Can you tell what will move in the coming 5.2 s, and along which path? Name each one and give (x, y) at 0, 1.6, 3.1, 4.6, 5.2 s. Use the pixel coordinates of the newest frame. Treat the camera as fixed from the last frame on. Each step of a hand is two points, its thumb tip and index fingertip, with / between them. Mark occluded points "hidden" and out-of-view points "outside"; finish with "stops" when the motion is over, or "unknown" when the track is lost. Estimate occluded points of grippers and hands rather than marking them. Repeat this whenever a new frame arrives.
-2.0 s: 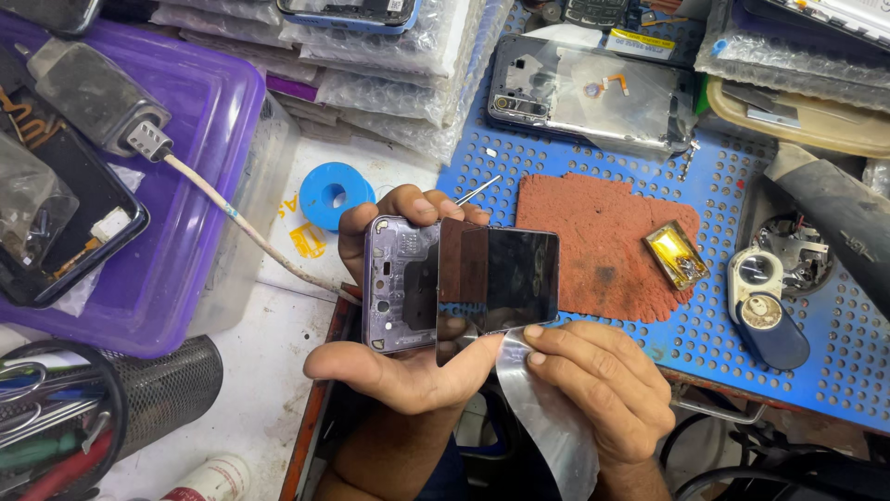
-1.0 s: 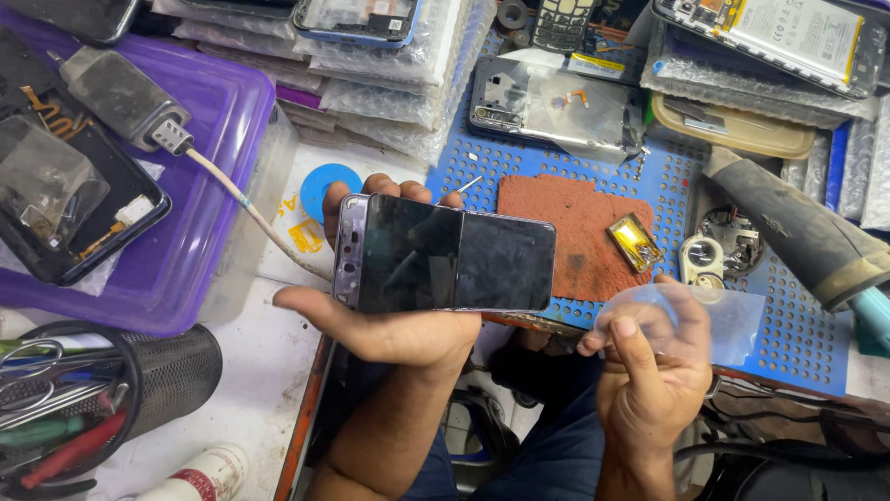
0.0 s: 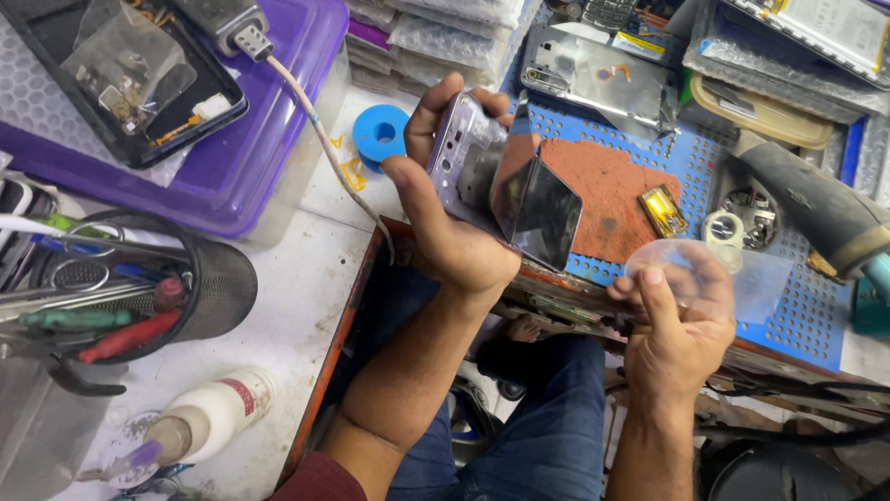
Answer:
purple foldable phone with peeling black screen: (506, 188) (711, 395) (780, 447) (565, 229) (560, 229)
thin clear plastic sheet: (706, 281) (679, 296) (718, 250) (707, 237) (702, 235)
left hand: (391, 170)/(464, 108) (727, 451)/(766, 290) (871, 481)/(888, 367) (512, 88)/(617, 109) (505, 87)/(612, 106)
right hand: (652, 270)/(681, 245) (632, 278)/(674, 264) (651, 253)/(694, 222) (644, 247)/(658, 225) (639, 252)/(655, 224)

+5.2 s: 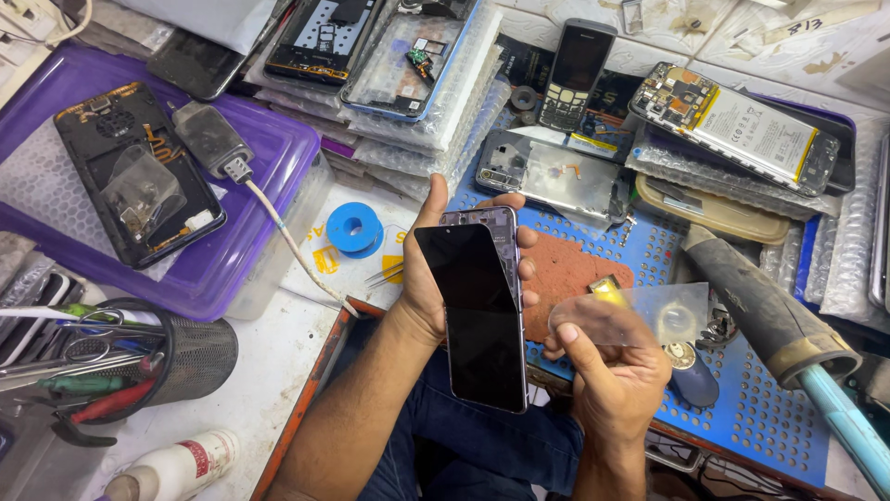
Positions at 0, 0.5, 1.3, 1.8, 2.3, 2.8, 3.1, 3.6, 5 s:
thin clear plastic sheet: (630, 316) (658, 339) (665, 331) (610, 343) (612, 372) (657, 354) (645, 361) (631, 362) (607, 367)
left hand: (426, 179)/(517, 196) (418, 180)/(514, 192) (420, 183)/(515, 196) (417, 189)/(516, 209) (412, 192)/(510, 202) (412, 192)/(506, 201) (414, 194)/(513, 204) (416, 198)/(512, 210) (415, 204)/(513, 221)
right hand: (568, 331)/(584, 303) (568, 330)/(575, 317) (642, 331)/(620, 292) (596, 337)/(607, 306) (619, 365)/(624, 324) (617, 336)/(627, 323) (558, 343)/(577, 329) (551, 337)/(570, 327) (543, 330)/(557, 325)

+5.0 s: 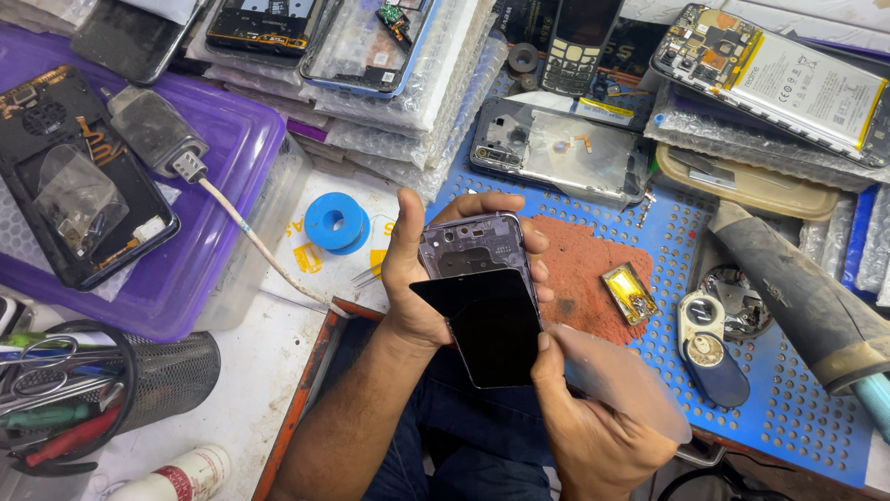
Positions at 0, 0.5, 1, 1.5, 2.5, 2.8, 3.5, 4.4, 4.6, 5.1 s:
thin clear plastic sheet: (622, 380) (618, 379) (624, 379) (613, 384) (626, 371) (631, 368) (624, 370) (626, 367) (624, 364) (630, 354)
left hand: (394, 193)/(511, 209) (394, 194)/(510, 210) (396, 194)/(512, 212) (397, 195)/(512, 213) (400, 194)/(516, 214) (402, 197)/(515, 212) (412, 196)/(524, 221) (416, 196)/(526, 222) stops

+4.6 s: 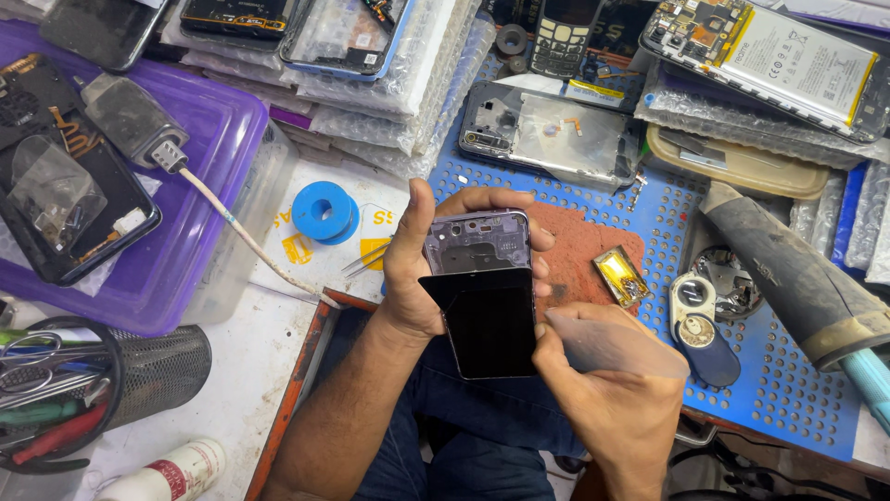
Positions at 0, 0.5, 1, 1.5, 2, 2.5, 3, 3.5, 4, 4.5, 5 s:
purple foldable phone with peeling black screen: (487, 296) (487, 296) (489, 298) (487, 298) (488, 299) (490, 301) (492, 299) (487, 292) (493, 280) (515, 269) (526, 280)
thin clear plastic sheet: (619, 347) (624, 338) (628, 321) (627, 322) (624, 324) (628, 325) (629, 300) (612, 282) (601, 268) (628, 258) (633, 267)
white squeeze bottle with purple nozzle: (164, 475) (164, 475) (164, 475) (164, 475) (164, 475) (164, 475) (164, 475) (164, 475) (164, 475) outside (782, 401)
left hand: (407, 184)/(517, 206) (411, 182)/(520, 205) (411, 178)/(523, 196) (415, 178)/(523, 201) (422, 176)/(523, 202) (428, 175)/(526, 204) (427, 172)/(526, 194) (415, 165)/(516, 180) (419, 145)/(514, 160) (430, 140)/(528, 152) (441, 142)/(539, 152)
right hand: (546, 329)/(557, 314) (544, 327)/(555, 317) (555, 322)/(549, 311) (544, 320)/(545, 314) (542, 320)/(545, 313) (544, 320)/(547, 320) (565, 315)/(549, 307) (674, 343)/(746, 287) outside/(250, 465) outside/(151, 477) (754, 420)/(806, 379)

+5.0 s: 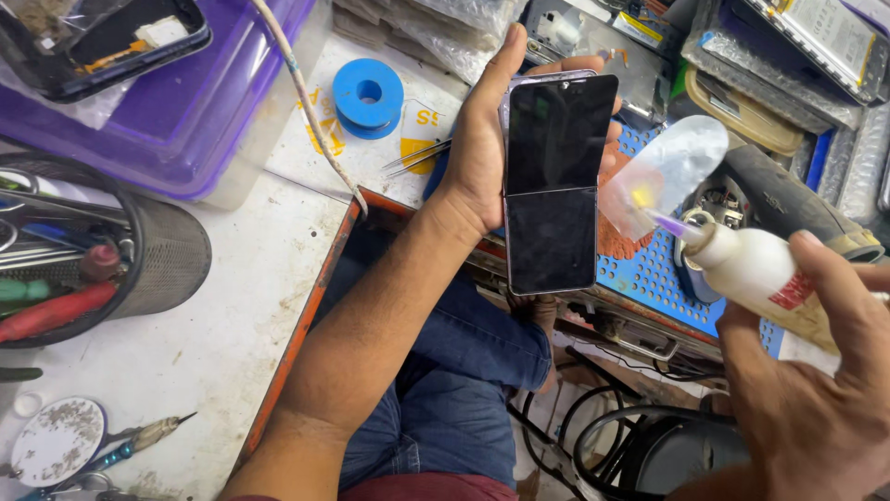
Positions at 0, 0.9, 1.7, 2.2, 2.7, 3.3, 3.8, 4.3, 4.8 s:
thin clear plastic sheet: (663, 175) (661, 184) (659, 185) (666, 188) (665, 189) (651, 201) (643, 188) (646, 196) (650, 195)
white squeeze bottle with purple nozzle: (772, 278) (762, 247) (764, 247) (766, 249) (765, 249) (760, 281) (225, 434) (135, 440) (164, 375)
left hand: (505, 31)/(597, 60) (523, 31)/(611, 70) (523, 33)/(607, 71) (528, 34)/(612, 75) (529, 35)/(613, 76) (538, 43)/(608, 88) (518, 17)/(597, 67) (513, 34)/(595, 77) (511, 33)/(595, 79)
right hand: (737, 304)/(797, 257) (758, 288)/(762, 241) (756, 291)/(763, 238) (758, 286)/(762, 240) (754, 290)/(763, 245) (705, 308)/(801, 258) (230, 484)/(235, 384) (173, 474)/(181, 392) (347, 449)/(345, 421)

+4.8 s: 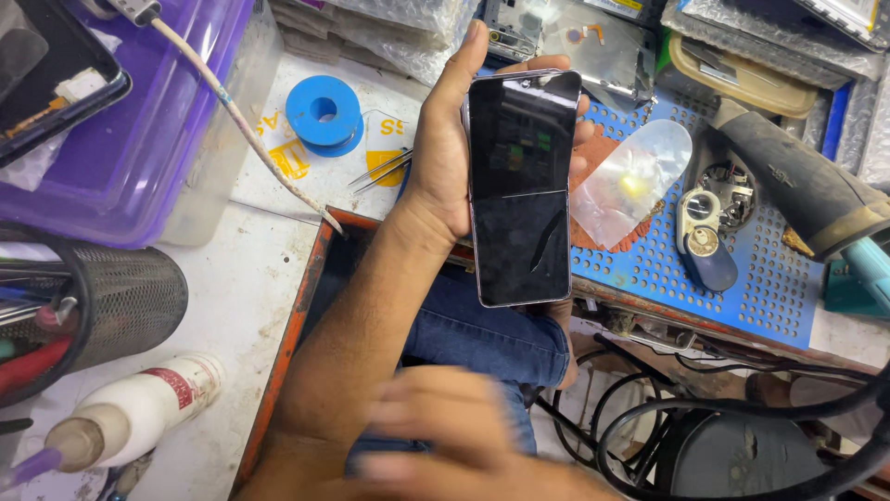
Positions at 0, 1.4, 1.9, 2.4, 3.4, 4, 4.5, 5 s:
purple foldable phone with peeling black screen: (521, 191) (529, 205) stops
thin clear plastic sheet: (631, 182) (672, 229) (666, 232) (667, 236) (659, 230) (654, 243) (658, 238) (660, 234)
left hand: (464, 28)/(562, 64) (500, 36)/(581, 88) (500, 38)/(581, 97) (499, 38)/(581, 95) (493, 39)/(577, 90) stops
right hand: (328, 472)/(302, 455) (580, 229)/(593, 220) (575, 229)/(590, 218) (576, 236)/(592, 225) stops

